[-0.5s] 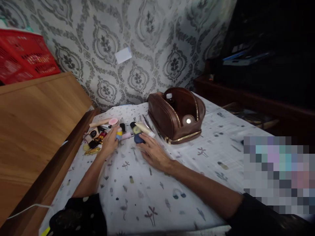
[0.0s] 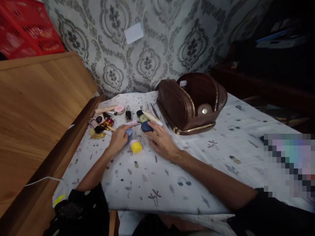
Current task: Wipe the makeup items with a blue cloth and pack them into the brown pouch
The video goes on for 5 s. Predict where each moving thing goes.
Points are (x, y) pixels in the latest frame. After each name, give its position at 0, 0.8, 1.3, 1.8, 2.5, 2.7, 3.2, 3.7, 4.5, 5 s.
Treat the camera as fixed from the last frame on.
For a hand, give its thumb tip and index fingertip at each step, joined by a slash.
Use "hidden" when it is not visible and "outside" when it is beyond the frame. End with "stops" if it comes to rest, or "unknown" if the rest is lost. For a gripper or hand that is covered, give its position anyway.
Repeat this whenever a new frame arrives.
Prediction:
blue cloth: (129, 133) (134, 139) (134, 140) (136, 145) (135, 144) (134, 143) (134, 144) (137, 143) (137, 147) (136, 143)
small jar with yellow lid: (136, 146) (140, 152) (145, 144) (147, 143) (144, 146) (143, 148) (143, 149) (145, 148) (147, 146) (147, 139)
left hand: (126, 135)/(133, 128) (133, 140)/(137, 135) (135, 145)/(139, 134) (138, 146)/(141, 142) (134, 142)/(140, 139) (135, 142)/(138, 137) (134, 141)/(139, 141) (138, 147)/(144, 147) (135, 145)/(141, 144) (137, 141)/(139, 137)
right hand: (150, 138)/(145, 134) (142, 158)/(136, 145) (143, 149)/(143, 141) (144, 149)/(144, 138) (144, 151)/(143, 142) (144, 151)/(139, 142) (146, 152)/(143, 147) (145, 150)/(143, 141) (144, 151)/(141, 140) (142, 146)/(146, 136)

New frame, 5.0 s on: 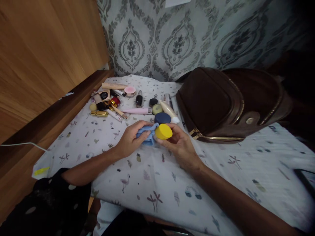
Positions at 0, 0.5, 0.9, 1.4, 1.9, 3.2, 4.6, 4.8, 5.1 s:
blue cloth: (148, 134) (148, 135) (147, 136) (155, 134) (150, 134) (209, 110) (218, 106) (209, 103) (211, 106)
small jar with yellow lid: (163, 132) (162, 133) (163, 132) (165, 131) (165, 131) (274, 89) (212, 105) (219, 107) (234, 106)
left hand: (150, 132)/(154, 127) (148, 132)/(156, 130) (151, 131)/(155, 130) (149, 135)/(159, 131) (149, 139)/(159, 141) (212, 102)/(222, 97) (211, 111)/(240, 103) (207, 112)/(235, 104) (206, 113)/(238, 103)
right hand: (157, 139)/(161, 128) (159, 137)/(161, 126) (161, 136)/(162, 127) (162, 134)/(161, 124) (171, 123)/(159, 128) (283, 91)/(275, 77) (208, 100)/(210, 101) (219, 97)/(220, 96) (250, 121)/(242, 124)

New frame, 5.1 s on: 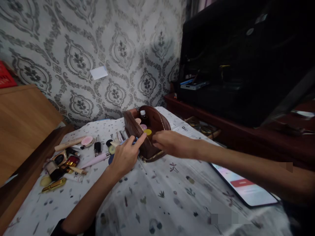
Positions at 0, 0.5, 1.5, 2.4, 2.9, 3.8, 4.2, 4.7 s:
blue cloth: (134, 141) (125, 155) (115, 179) (109, 164) (99, 166) (98, 168) (98, 169) (105, 171)
cream tube with white cap: (116, 144) (116, 144) (119, 149) (113, 150) (109, 168) (108, 171) (112, 170) (115, 159)
left hand: (133, 147)/(145, 134) (132, 163)/(140, 153) (116, 177)/(119, 170) (109, 158)/(109, 157) (97, 155)/(100, 152) unknown
right hand: (154, 143)/(154, 145) (155, 154)/(151, 151) (125, 158)/(123, 147) (117, 170)/(118, 155) (106, 190)/(106, 178) (111, 168)/(107, 174) (108, 175)/(108, 174) (112, 165)/(109, 156)

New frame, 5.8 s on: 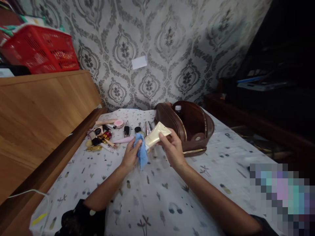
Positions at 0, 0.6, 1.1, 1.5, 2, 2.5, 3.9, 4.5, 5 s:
blue cloth: (141, 150) (139, 140) (175, 134) (173, 136) (173, 137) (174, 137) (176, 141) stops
cream tube with white cap: (157, 134) (160, 127) (196, 107) (186, 111) (185, 114) (185, 115) (186, 115) hidden hidden
left hand: (142, 140)/(143, 140) (142, 129)/(141, 126) (171, 132)/(185, 129) (173, 134)/(184, 130) (173, 135)/(184, 130) (173, 135)/(184, 130) (173, 136)/(183, 130) stops
right hand: (160, 133)/(161, 130) (172, 127)/(169, 127) (205, 103)/(202, 104) (190, 108)/(189, 111) (188, 109)/(187, 110) (188, 113)/(185, 110) (186, 111)/(182, 106) (186, 128)/(181, 126) (187, 125)/(181, 118)

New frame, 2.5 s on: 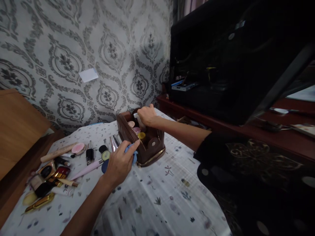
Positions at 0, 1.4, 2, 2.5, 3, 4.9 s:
blue cloth: (132, 153) (134, 156) (133, 155) (134, 156) stops
right hand: (142, 120)/(140, 117) (140, 119)/(136, 115) (145, 134)/(142, 133) (145, 132)/(139, 126) (141, 122)/(137, 115) unknown

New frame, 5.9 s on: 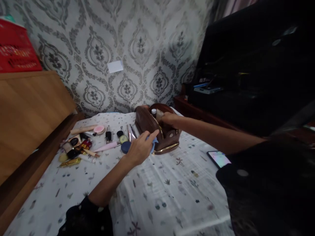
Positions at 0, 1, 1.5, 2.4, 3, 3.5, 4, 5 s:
blue cloth: (154, 143) (109, 142) (104, 140) (103, 169) (118, 161) (101, 165) (108, 168) (92, 155)
black bottle with clear cap: (108, 135) (108, 135) (105, 132) (115, 168) (123, 163) (115, 165) (119, 164) (110, 166)
left hand: (149, 142)/(157, 131) (108, 136)/(106, 132) (107, 132)/(105, 131) (107, 157)/(110, 154) (117, 162)/(121, 157) (102, 165)/(109, 161) (111, 173)/(116, 160) (98, 151)/(99, 151)
right hand: (157, 120)/(158, 122) (120, 163)/(113, 163) (124, 163)/(119, 163) (119, 163)/(120, 159) (122, 164)/(119, 160) (121, 160)/(122, 159) (122, 157)/(124, 159) (118, 168)/(118, 165)

